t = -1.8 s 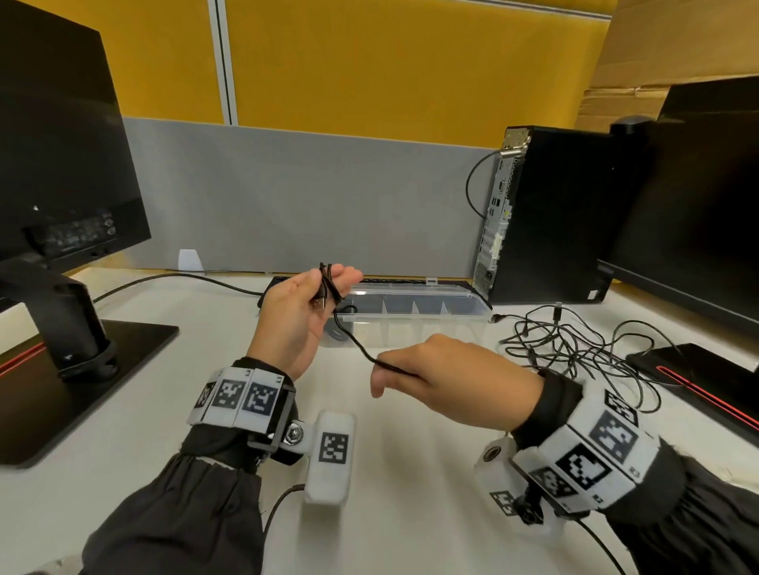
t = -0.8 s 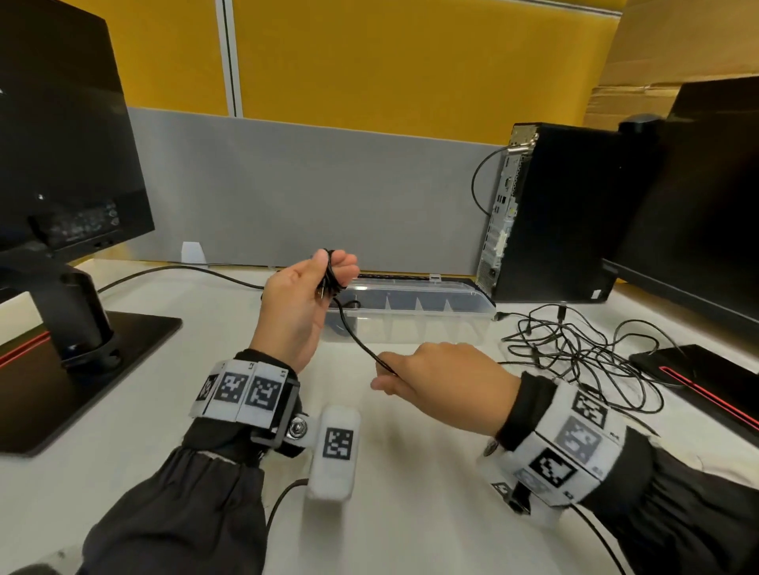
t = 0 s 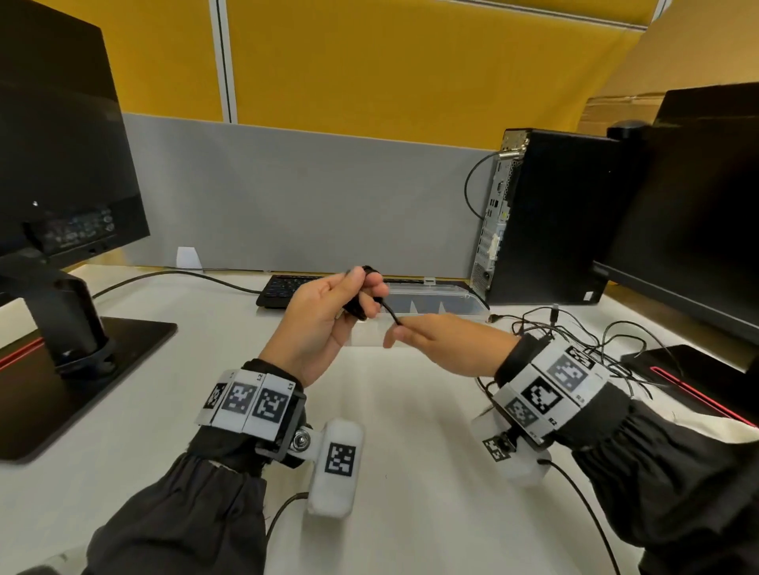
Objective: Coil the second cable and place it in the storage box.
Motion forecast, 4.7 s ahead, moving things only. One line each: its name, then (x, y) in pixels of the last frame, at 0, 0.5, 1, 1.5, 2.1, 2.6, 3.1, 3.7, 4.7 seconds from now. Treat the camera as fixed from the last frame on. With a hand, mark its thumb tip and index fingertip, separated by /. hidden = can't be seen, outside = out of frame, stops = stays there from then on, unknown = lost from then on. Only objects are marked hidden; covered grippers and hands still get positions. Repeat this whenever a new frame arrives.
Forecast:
black cable: (362, 296) (328, 284) (320, 274) (346, 296) (214, 288) (341, 299) (332, 286) (360, 292) (361, 290)
thin black cable: (555, 327) (555, 327) (555, 327) (450, 377) (539, 354) (554, 327) stops
left hand: (356, 267)/(375, 294) (313, 257)/(342, 258) (306, 246)/(334, 247) (373, 297)/(359, 319) (199, 255)/(217, 265) (336, 270)/(354, 297) (323, 264)/(349, 268) (349, 264)/(376, 282) (346, 259)/(372, 282)
right hand: (391, 329)/(381, 345) (363, 364)/(373, 361) (392, 345)/(391, 364) (397, 299)/(405, 319) (524, 330)/(528, 327) (404, 226)/(399, 255) (368, 319)/(367, 331) (378, 294)/(373, 312) (375, 271)/(364, 273)

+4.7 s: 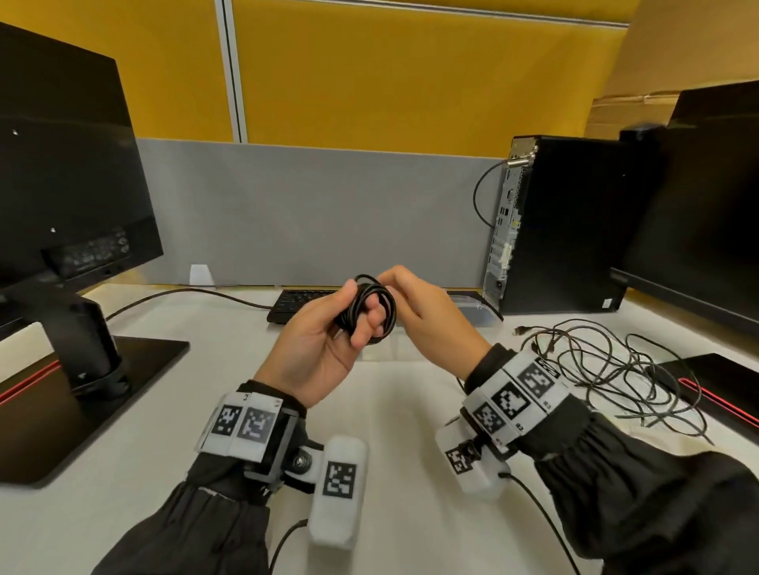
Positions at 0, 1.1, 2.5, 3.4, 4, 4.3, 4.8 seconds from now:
black cable: (369, 308) (371, 310) (370, 322) (381, 316) (367, 307) (370, 310) (347, 301)
left hand: (351, 278)/(378, 302) (374, 300)/(387, 309) (373, 293)/(381, 316) (371, 301)/(384, 321) (358, 297)/(372, 314) (366, 297)/(379, 320) (336, 285)/(341, 299)
right hand: (383, 288)/(371, 289) (387, 276)/(379, 289) (374, 304)/(362, 317) (434, 294)/(419, 309) (380, 292)/(364, 290) (363, 312)/(375, 286) (405, 266)/(410, 268)

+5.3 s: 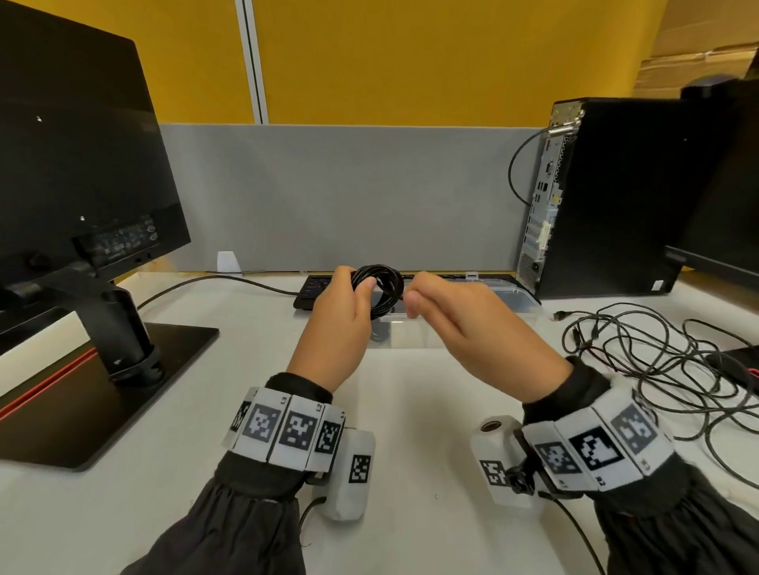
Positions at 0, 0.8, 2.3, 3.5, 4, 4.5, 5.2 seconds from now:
black cable: (379, 290) (410, 295) (401, 305) (383, 305) (373, 290) (371, 301) (385, 309)
left hand: (366, 271)/(368, 281) (399, 275)/(411, 292) (401, 285)/(418, 267) (378, 282)/(385, 281) (370, 281)/(372, 297) (370, 276)/(375, 271) (381, 275)/(386, 293)
right hand: (405, 292)/(408, 315) (433, 267)/(416, 263) (406, 302)/(404, 271) (404, 301)/(412, 326) (405, 312)/(410, 336) (390, 306)/(374, 296) (402, 292)/(405, 314)

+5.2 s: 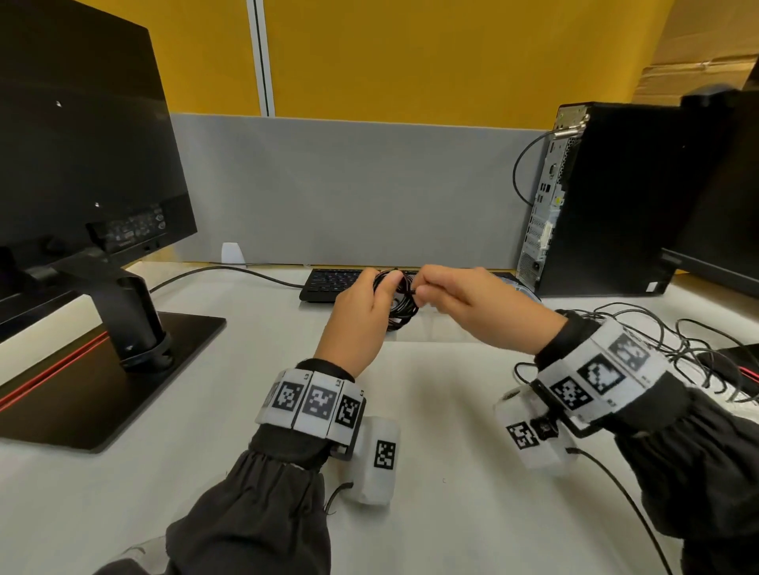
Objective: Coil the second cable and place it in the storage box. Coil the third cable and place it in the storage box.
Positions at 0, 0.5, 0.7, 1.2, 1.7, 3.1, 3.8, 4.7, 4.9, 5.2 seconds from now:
black cable: (400, 300) (408, 292) (409, 295) (412, 299) (439, 279) (413, 320) (420, 327) stops
black USB cable: (670, 344) (670, 344) (670, 344) (670, 344) (670, 344) (670, 344) hidden (643, 267) (637, 254) (496, 202)
thin black cable: (629, 320) (629, 320) (629, 320) (629, 320) (629, 320) (629, 320) hidden (696, 352) (705, 372) (667, 349)
left hand: (394, 267)/(398, 285) (385, 260)/(406, 279) (392, 264)/(409, 281) (399, 268)/(411, 282) (387, 285)/(388, 273) (390, 321)/(403, 309) (398, 325)/(399, 311) (529, 256)/(528, 282) (464, 216)/(472, 233) (285, 148)/(306, 155)
right hand: (416, 284)/(418, 306) (423, 274)/(403, 270) (426, 281)/(403, 274) (413, 284)/(400, 285) (439, 266)/(445, 284) (417, 308)/(423, 302) (435, 272)/(439, 276) (539, 273)/(532, 276) (547, 299)/(557, 319) (609, 335)/(612, 349)

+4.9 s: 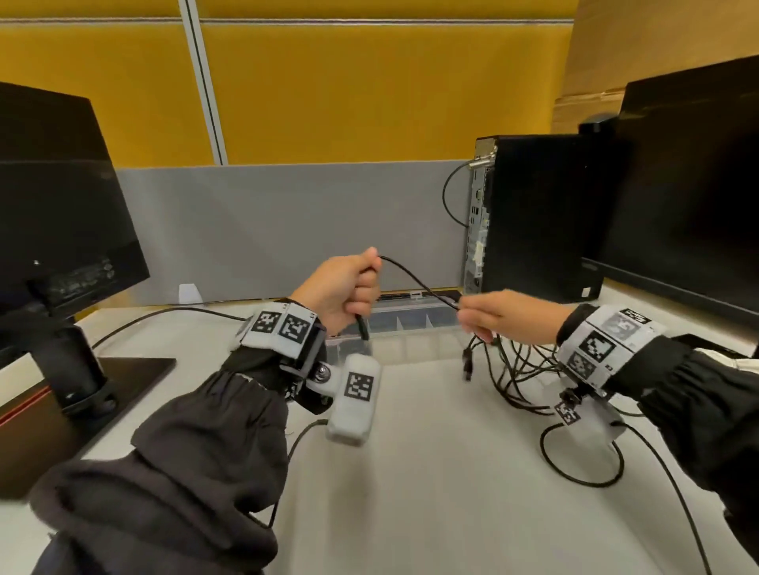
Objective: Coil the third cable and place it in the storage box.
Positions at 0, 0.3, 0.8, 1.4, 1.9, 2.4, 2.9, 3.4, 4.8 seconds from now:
black USB cable: (417, 282) (333, 248) (457, 305) (325, 238) (303, 239) (405, 286) (367, 283) (365, 357) (328, 319)
thin black cable: (516, 370) (543, 351) (551, 353) (561, 354) (552, 348) stops
left hand: (372, 247)/(374, 263) (203, 201)/(218, 207) (444, 292)/(447, 315) (233, 182)/(254, 206) (182, 198)/(205, 211) (420, 254)/(418, 247) (328, 226)/(320, 256) (341, 276)/(346, 295) (328, 308)/(351, 319)
right hand: (457, 315)/(467, 332) (529, 342)/(536, 355) (462, 301)/(474, 310) (565, 341)/(576, 353) (593, 284)/(582, 268) (441, 243)/(447, 232) (491, 316)/(504, 335) (553, 258)/(584, 248) (358, 273)/(352, 284)

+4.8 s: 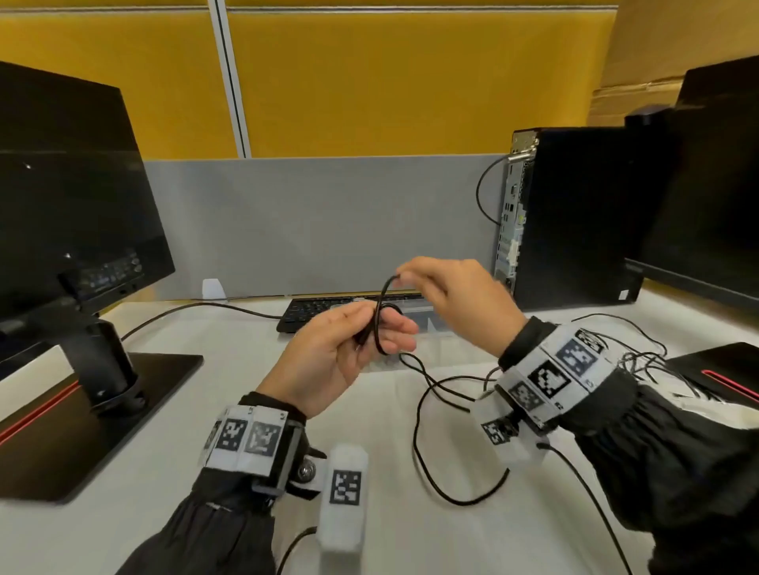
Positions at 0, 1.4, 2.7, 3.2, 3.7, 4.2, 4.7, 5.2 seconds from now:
black USB cable: (382, 322) (379, 336) (357, 315) (386, 336) (347, 311) (338, 307) (371, 329) (228, 303)
left hand: (373, 309)/(399, 322) (386, 325)/(403, 347) (346, 295)/(378, 307) (388, 307)/(408, 336) (361, 300)/(377, 312) (327, 284)/(356, 288) (381, 333)/(389, 345) (239, 292)/(251, 301)
right hand: (403, 272)/(395, 283) (395, 287)/(406, 313) (392, 319)/(375, 320) (394, 280)/(394, 300) (374, 359)/(378, 375) (379, 389)/(384, 410) (387, 310)/(404, 329) (549, 250)/(564, 271)

